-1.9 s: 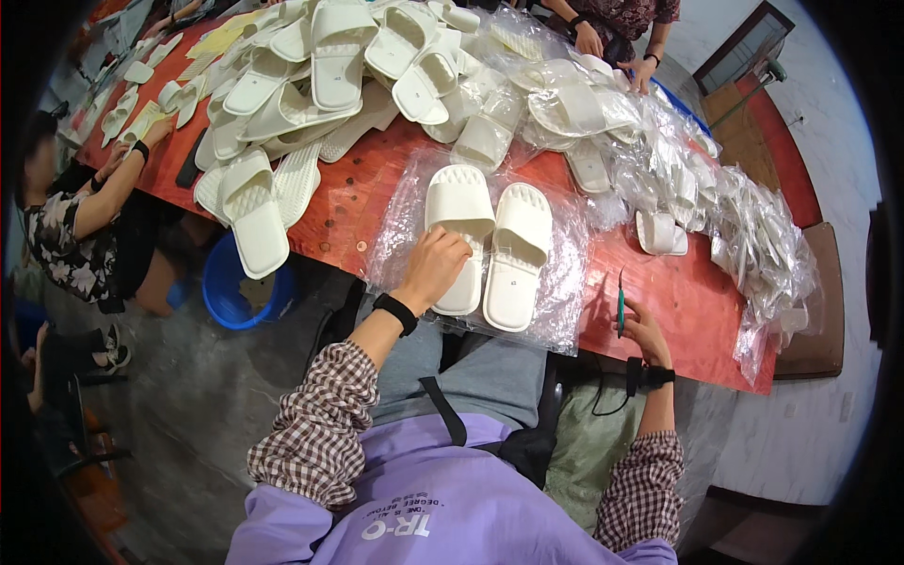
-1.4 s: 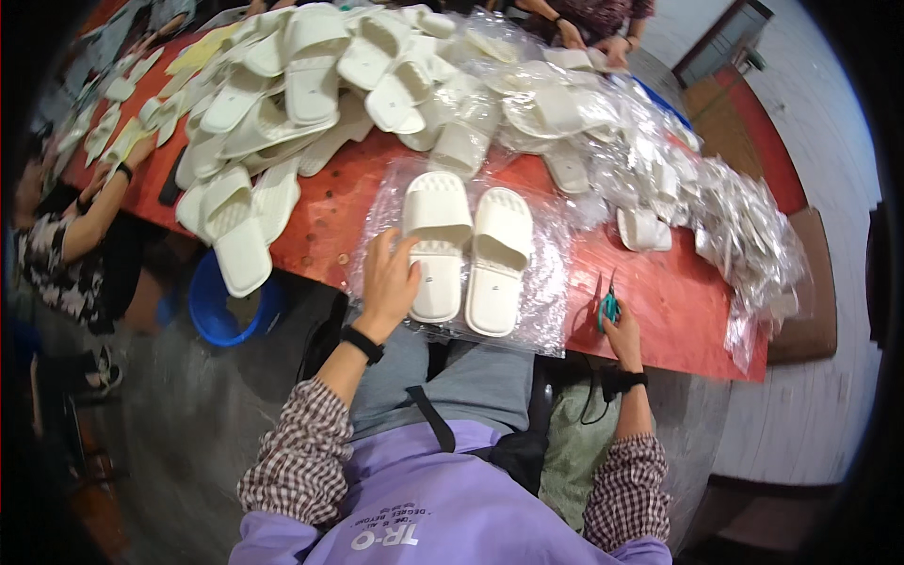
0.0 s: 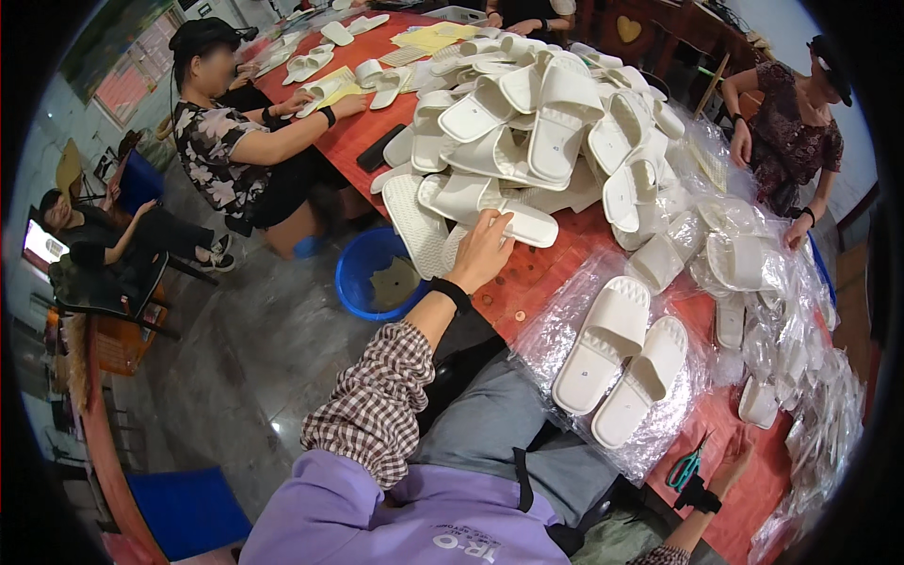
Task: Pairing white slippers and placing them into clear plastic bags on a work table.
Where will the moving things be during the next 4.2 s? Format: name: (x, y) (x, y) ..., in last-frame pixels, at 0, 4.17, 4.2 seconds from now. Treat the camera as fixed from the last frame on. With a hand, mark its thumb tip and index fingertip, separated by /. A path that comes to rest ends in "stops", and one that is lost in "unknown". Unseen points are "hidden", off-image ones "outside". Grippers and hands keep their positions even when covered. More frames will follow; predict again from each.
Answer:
left hand: (514, 245)/(508, 216) (533, 419)/(551, 417) (537, 425)/(555, 424)
right hand: (751, 442)/(748, 431) (720, 463)/(725, 453) (714, 449)/(715, 438)

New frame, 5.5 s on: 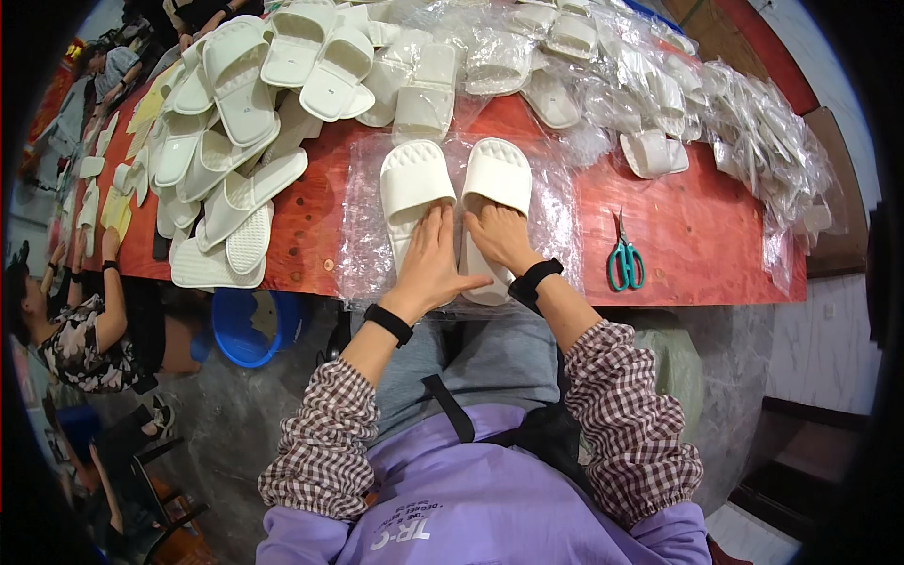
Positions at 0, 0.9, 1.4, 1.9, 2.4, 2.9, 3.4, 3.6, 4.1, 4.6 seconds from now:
white slipper: (417, 205) (420, 205) (418, 212) (424, 214) (433, 213) (429, 241) stops
white slipper: (494, 205) (499, 207) (492, 235) stops
left hand: (485, 284)/(444, 203) (471, 240)/(435, 204) (470, 242)/(434, 219) (476, 246)/(447, 232) (480, 249)/(459, 225) (430, 169)/(435, 154) (435, 162)/(439, 157) (440, 167)/(442, 161) stops
right hand: (468, 217)/(485, 226) (459, 257)/(473, 217) (539, 154)/(540, 152) (460, 140)/(457, 141) (438, 162)/(426, 161) (453, 169)/(441, 167) (459, 154)/(465, 144) (462, 157)/(464, 153) (454, 163)/(456, 157) (461, 163)/(464, 156)

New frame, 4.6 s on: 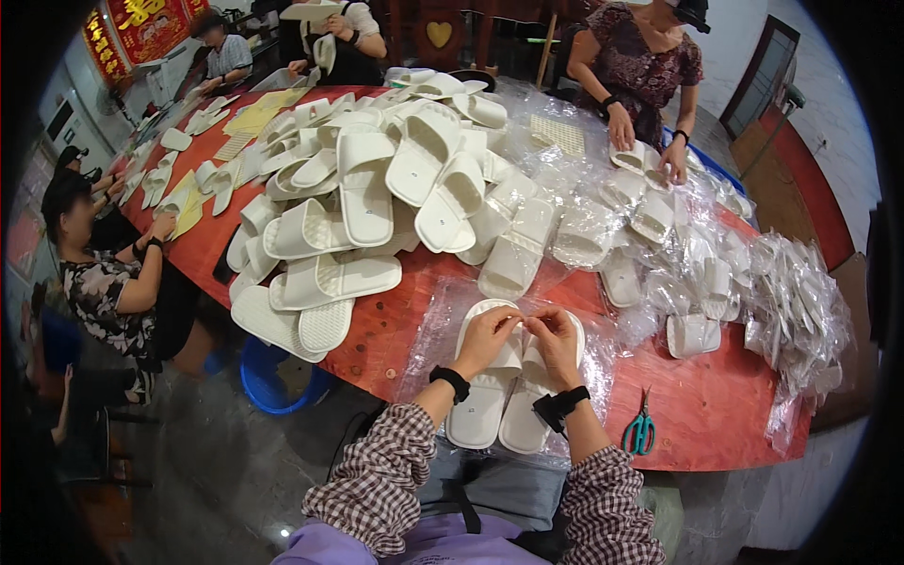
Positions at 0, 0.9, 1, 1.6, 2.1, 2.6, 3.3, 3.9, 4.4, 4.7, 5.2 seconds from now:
white slipper: (484, 379) (484, 379) (484, 379) (484, 379) (487, 367) (355, 209) hidden hidden hidden hidden hidden
white slipper: (537, 386) (537, 386) (537, 386) (537, 386) (538, 380) (439, 210) hidden hidden hidden hidden hidden
pair of white slippers: (692, 335) (692, 335) (692, 335) (692, 335) (692, 335) (692, 335) (692, 335) (684, 330) (707, 340) (650, 285) (514, 378)
clear plastic bag: hidden hidden hidden hidden hidden hidden (697, 324) (683, 320) (701, 320) (678, 289) (547, 389)
left hand: (515, 320)/(518, 316) (519, 318)/(516, 319) (519, 317)/(516, 318) (511, 317)/(512, 314) (513, 316)/(504, 322) (323, 66)/(325, 92) (486, 409)/(503, 374) (499, 413)/(514, 375) (494, 410)/(510, 374) (494, 409)/(509, 373) (502, 408)/(512, 369)
right hand: (530, 321)/(534, 316) (528, 321)/(535, 319) (528, 320)/(535, 319) (531, 321)/(529, 315) (577, 324)/(569, 312) (548, 355)/(561, 317) (581, 321)/(585, 306) (671, 332)/(696, 302) (750, 309)/(748, 301) (737, 320)/(734, 263) (557, 389)/(524, 390)

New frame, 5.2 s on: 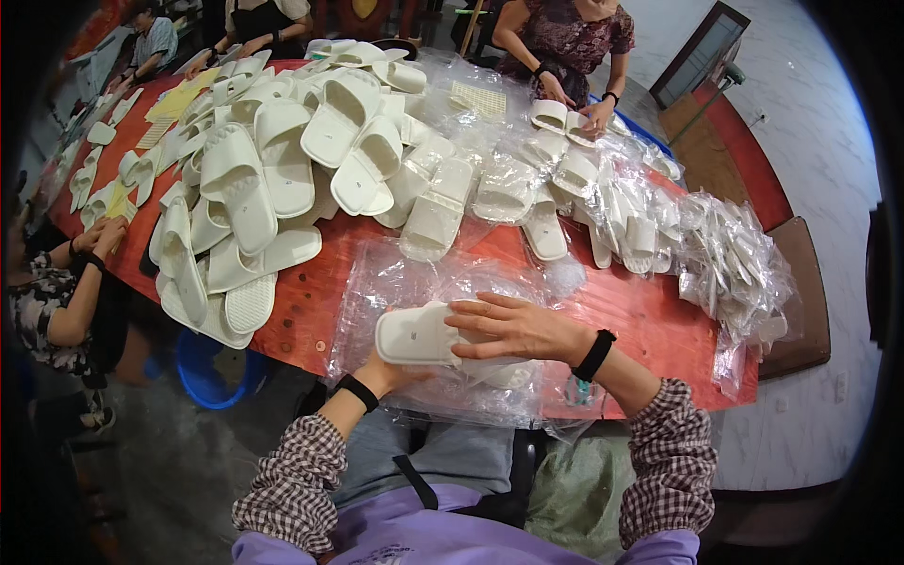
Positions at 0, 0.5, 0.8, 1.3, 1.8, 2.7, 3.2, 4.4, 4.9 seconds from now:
pair of white slippers: (445, 339) (434, 322) (434, 322) (441, 320) (439, 320) (397, 323) (407, 317) (325, 341) (442, 340)
clear plastic bag: (480, 346) (450, 341) (448, 336) (471, 333) (456, 334) (458, 331) (451, 335) hidden (432, 333)
left hand: (438, 372)/(442, 332) (371, 358)/(374, 332) (353, 331)/(357, 327) (415, 267)/(412, 264) (398, 270)/(403, 263) (345, 296)/(341, 286) (378, 345)/(400, 332) (316, 362)/(315, 343) (456, 353)/(455, 347)
right hand: (490, 345)/(455, 348) (485, 303)/(445, 295) (552, 339)/(563, 303) (549, 332)/(554, 312) (540, 325)/(533, 329) (533, 319)/(544, 287) (482, 384)/(492, 330) unknown

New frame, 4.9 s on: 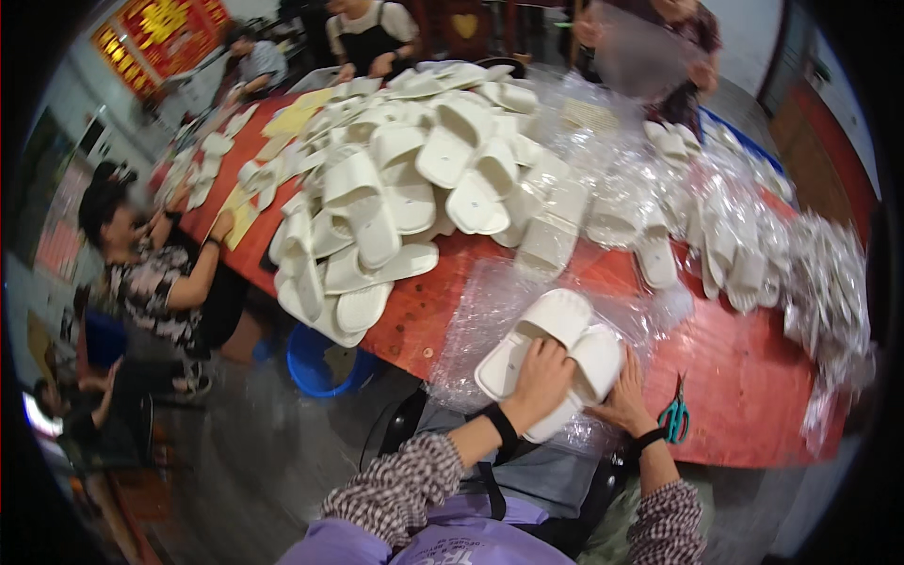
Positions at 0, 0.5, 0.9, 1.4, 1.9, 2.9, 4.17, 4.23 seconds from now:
pair of white slippers: (554, 360) (400, 253) hidden hidden hidden hidden hidden hidden
pair of white slippers: (654, 257) (654, 257) (654, 257) (654, 257) (731, 221) (354, 106) hidden hidden
pair of white slippers: (544, 219) (544, 219) (544, 219) (544, 219) (544, 219) (544, 219) (619, 250) (607, 302)
clear plastic bag: (547, 213) (547, 213) (547, 213) (547, 213) (547, 213) (547, 213) (613, 222) (605, 281)
left hand: (565, 374)/(565, 369) (386, 258)/(388, 243) (501, 271)/(507, 256) (536, 401)/(567, 368) (541, 399)/(569, 367) (549, 401)/(572, 365) (537, 352)/(547, 330) (527, 334)/(537, 320)
right hand: (583, 408)/(613, 351) (583, 415)/(622, 355) (583, 414)/(619, 355) (673, 280)/(686, 272) (762, 216)/(764, 231) (510, 65)/(500, 81) (689, 281)/(664, 238) (683, 318)/(656, 269)

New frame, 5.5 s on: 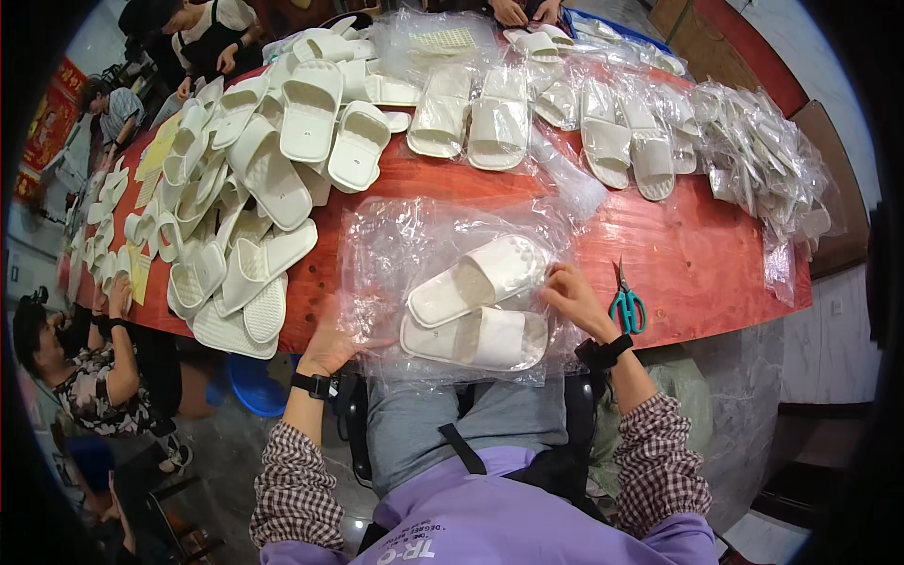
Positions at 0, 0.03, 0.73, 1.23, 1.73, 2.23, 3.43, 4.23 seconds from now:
pair of white slippers: (477, 308) (477, 306) (491, 283) (484, 286) (484, 286) (379, 289) hidden hidden
clear plastic bag: (452, 294) (451, 295) (455, 281) (457, 287) (461, 279) stops
left hand: (323, 286)/(374, 287) (330, 286)/(375, 289) (366, 305)/(366, 313) (378, 321)/(360, 308) (440, 308)/(427, 289) (344, 321)/(334, 303) (440, 327)/(431, 283) (456, 315)/(449, 271)
right hand: (543, 285)/(548, 288) (544, 284)/(548, 288) (551, 267)/(541, 229) (527, 281)/(534, 240) (524, 289)/(532, 245) (519, 307)/(532, 250) (514, 305)/(527, 245) (554, 264)/(554, 223)

